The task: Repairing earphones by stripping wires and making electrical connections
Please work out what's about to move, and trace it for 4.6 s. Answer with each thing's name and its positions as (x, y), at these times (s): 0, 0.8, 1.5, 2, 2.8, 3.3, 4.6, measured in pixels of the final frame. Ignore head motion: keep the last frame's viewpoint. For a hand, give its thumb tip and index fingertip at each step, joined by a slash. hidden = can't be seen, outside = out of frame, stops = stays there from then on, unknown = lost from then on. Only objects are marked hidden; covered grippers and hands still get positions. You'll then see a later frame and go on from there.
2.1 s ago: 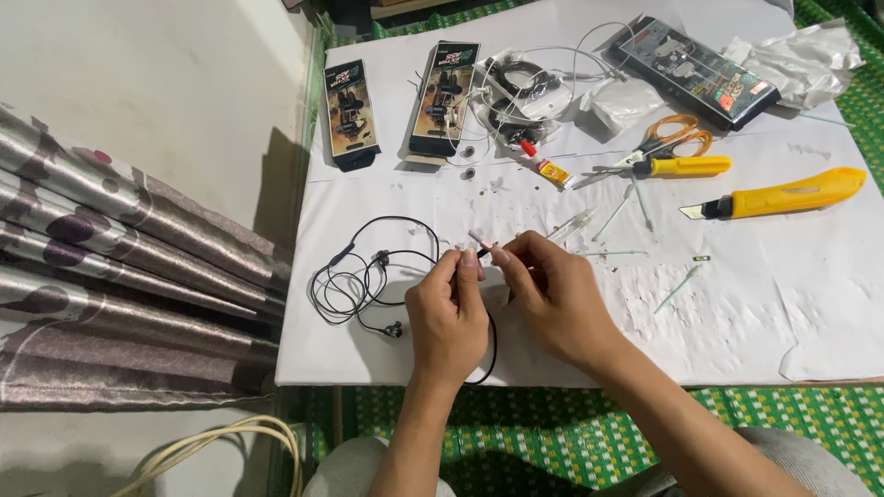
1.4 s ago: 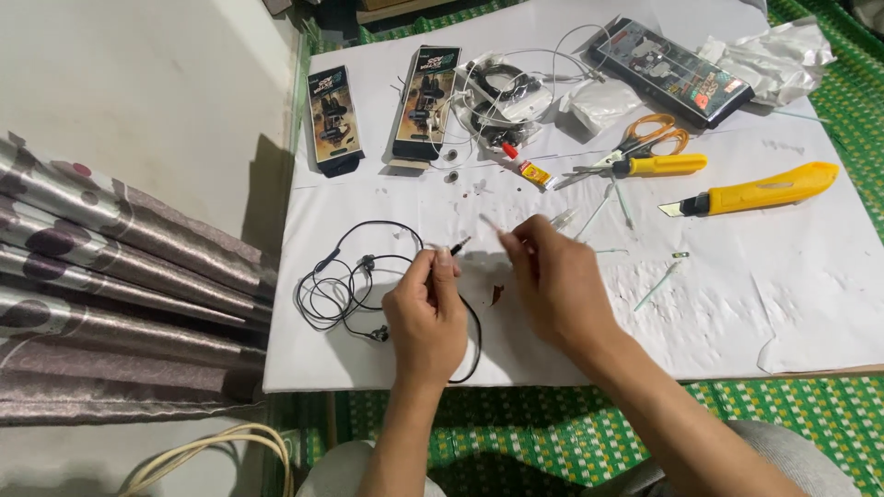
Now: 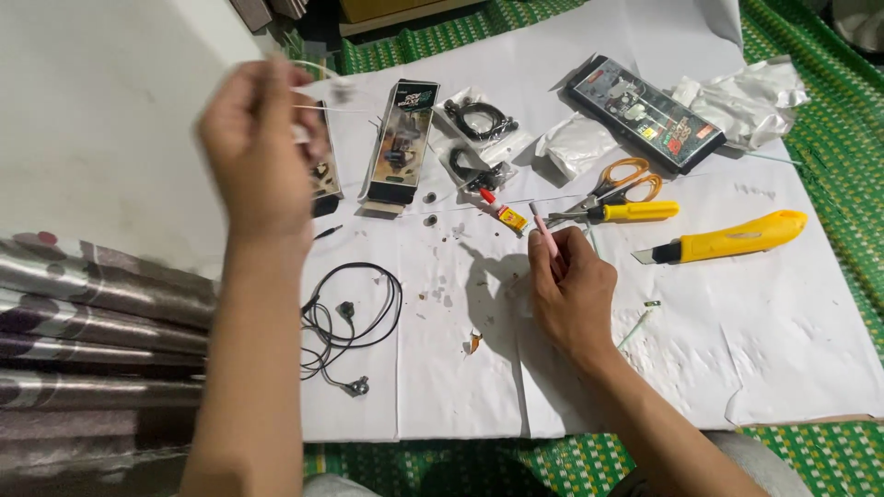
white wired earphones: (311, 97) (416, 317) (416, 292) (452, 273) (416, 292) (430, 290) (431, 289)
pink-handled tool: (546, 235) (525, 287) (558, 258) (598, 251) (594, 258) stops
left hand: (278, 63)/(308, 85) (469, 295)/(487, 302) (400, 244)/(378, 196) (503, 287)/(495, 266) (485, 317)/(481, 310) (472, 288)/(482, 306) (474, 294)/(492, 302)
right hand: (535, 237)/(540, 257) (479, 301)/(512, 296) (545, 275)/(567, 290) (613, 262)/(625, 271) (534, 270)/(552, 268) (557, 308)/(569, 280) (514, 306)/(522, 298)

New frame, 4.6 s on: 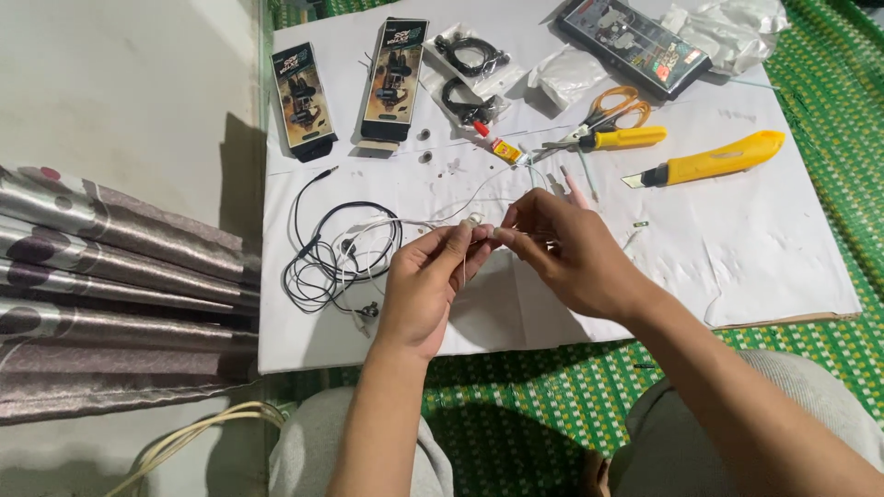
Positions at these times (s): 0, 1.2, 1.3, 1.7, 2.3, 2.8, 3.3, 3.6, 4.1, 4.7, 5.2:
pink-handled tool: (576, 191) (576, 191) (576, 191) (576, 191) (576, 191) (576, 191) (576, 191) (576, 191) (585, 185) (529, 232) (526, 242)
left hand: (463, 224)/(481, 233) (457, 225)/(471, 231) (457, 223)/(472, 232) (472, 225)/(475, 232) (508, 230)/(504, 242) (503, 228)/(499, 242) (502, 230)/(496, 242) (457, 224)/(456, 232) (452, 238)/(456, 249) (484, 233)/(505, 244) (488, 243)/(508, 255)
right hand: (502, 233)/(509, 227) (503, 237)/(509, 241) (499, 232)/(508, 242) (545, 179)/(559, 243) (530, 182)/(546, 234) (524, 189)/(537, 240) (519, 190)/(538, 244) (526, 214)/(550, 233) (595, 188)/(614, 190) (546, 232)/(540, 249) (537, 237)/(536, 256)

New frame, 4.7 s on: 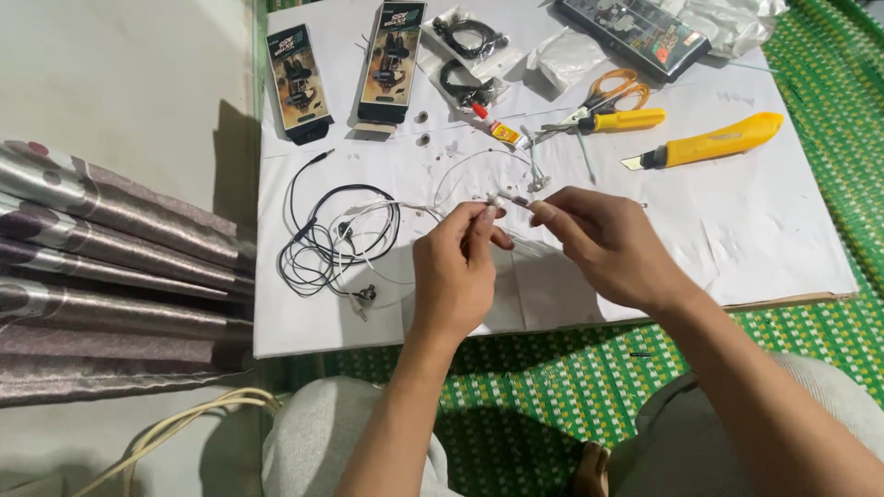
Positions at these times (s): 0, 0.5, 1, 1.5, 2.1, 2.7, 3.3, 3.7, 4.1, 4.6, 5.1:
pink-handled tool: (528, 204) (525, 215) (517, 221) (597, 237) (597, 237) (597, 237) (597, 237) (597, 237) (597, 237) hidden hidden
pale green cotton swab: (532, 159) (532, 159) (532, 159) (532, 159) (532, 159) (532, 159) (554, 148) (514, 217) (561, 153) (530, 201) (504, 211)
left hand: (482, 209)/(503, 221) (486, 220)/(506, 233) (479, 226)/(496, 237) (477, 225)/(491, 231) (481, 227)/(494, 234) (481, 227)/(493, 233) (482, 227)/(494, 236) (480, 230)/(491, 236) (463, 224)/(473, 227) (485, 220)/(495, 227) (475, 221)/(486, 230)
right hand: (544, 209)/(538, 228) (535, 215)/(533, 235) (532, 225)/(533, 231) (600, 160)/(617, 151) (605, 201)/(615, 190) (586, 194)/(589, 169) (569, 173)/(570, 162) (537, 213)/(542, 221) (583, 141)/(581, 139) (532, 202)/(540, 163) (506, 218)/(508, 224)

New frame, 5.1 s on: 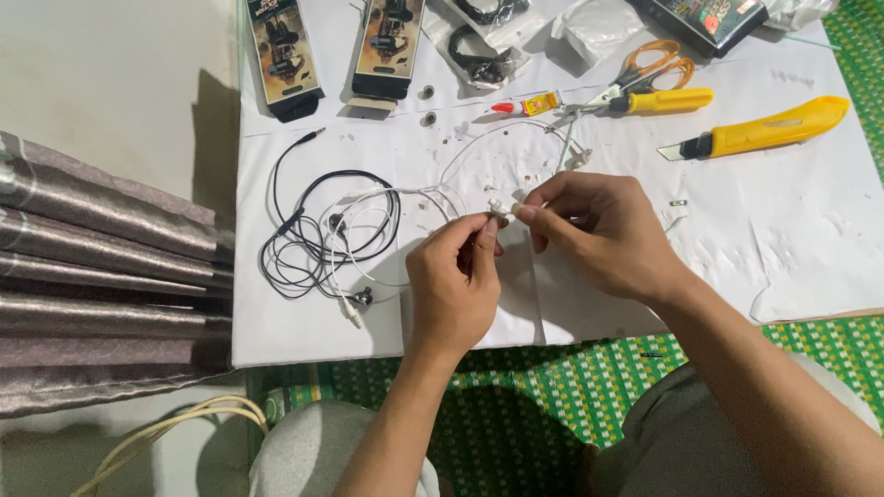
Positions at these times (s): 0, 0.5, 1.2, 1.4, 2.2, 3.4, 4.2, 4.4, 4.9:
pale green cotton swab: (522, 210) (525, 190) (549, 183) (550, 195) (506, 230) (529, 216) (540, 213) (536, 216) (539, 223)
left hand: (489, 221)/(501, 231) (488, 217)/(503, 228) (489, 218)/(504, 241) (499, 218)/(506, 241) (495, 222)/(492, 232) (519, 226)/(504, 222) stops
right hand: (524, 216)/(525, 223) (534, 194)/(534, 201) (547, 178)/(551, 191) (534, 198)/(539, 202) (518, 238)/(517, 243) (535, 218)/(535, 216) (537, 219)/(535, 214) (540, 221)/(539, 217) (540, 229)/(536, 227)

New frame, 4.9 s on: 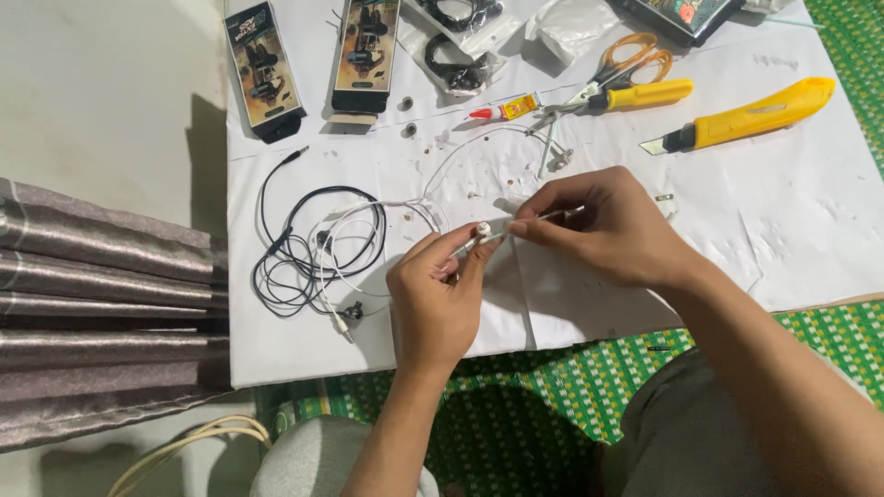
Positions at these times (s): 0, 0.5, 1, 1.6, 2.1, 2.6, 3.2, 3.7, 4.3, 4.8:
pale green cotton swab: (522, 225) (532, 200) (525, 216) (510, 221) (508, 228) (504, 227) (530, 218) (514, 227) (527, 234) (521, 227)
left hand: (500, 237)/(489, 225) (500, 238)/(486, 223) (506, 242)/(488, 223) (494, 237)/(492, 241) (467, 228)/(472, 195) (461, 244)/(422, 174) (489, 237)/(487, 220) (495, 235)/(495, 214) (497, 241)/(494, 220) (494, 238)/(489, 215)
right hand: (523, 231)/(520, 229) (533, 203)/(534, 203) (532, 202)/(532, 218) (521, 224)/(523, 229) (517, 220)/(513, 239) (509, 218)/(507, 237) (515, 209)/(508, 235) (511, 222)/(509, 237) (517, 233)/(512, 236) (509, 235)/(510, 247)

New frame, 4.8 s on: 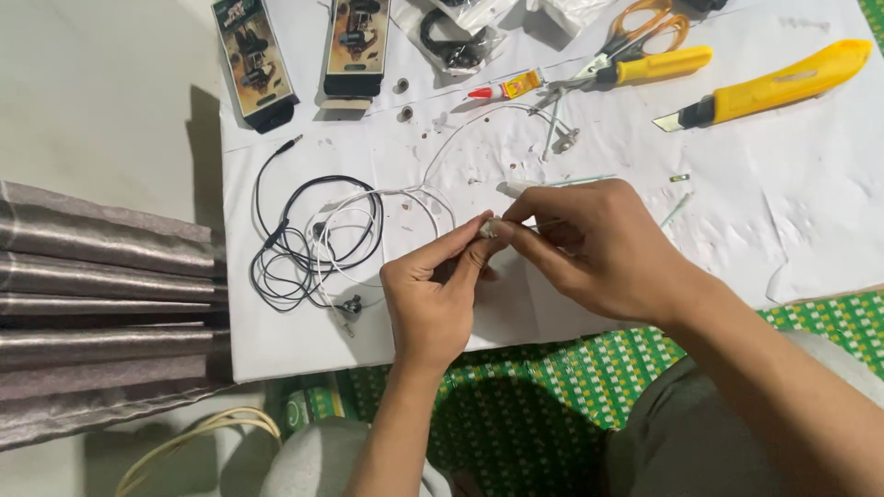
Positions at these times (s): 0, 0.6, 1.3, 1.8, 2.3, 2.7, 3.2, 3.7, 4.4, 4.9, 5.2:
white wired earphones: (418, 189) (417, 189) (417, 195) (419, 199) (420, 201) (427, 211) (422, 215) (422, 213) (420, 210) stops
pale green cotton swab: (525, 226) (495, 222) (506, 248) (513, 245) (484, 272) (487, 279) (489, 251) (510, 230) (515, 260) (513, 255) (498, 247)
left hand: (496, 237)/(491, 214) (443, 226)/(469, 231) (447, 231)/(458, 251) (446, 232)/(467, 235) (436, 228)/(464, 258) (453, 238)/(476, 275) (474, 244)/(490, 285) (467, 242)/(486, 283) (445, 238)/(466, 287) (441, 236)/(465, 285) (450, 235)/(468, 282)
right hand: (512, 235)/(513, 247) (512, 223)/(508, 235) (497, 252)/(496, 250) (502, 248)/(508, 256) (490, 274)/(484, 284) (496, 283)/(496, 300) (500, 248)/(501, 275) (512, 222)/(509, 243) (506, 259)/(495, 264) (499, 253)/(490, 248) (503, 250)/(491, 257)

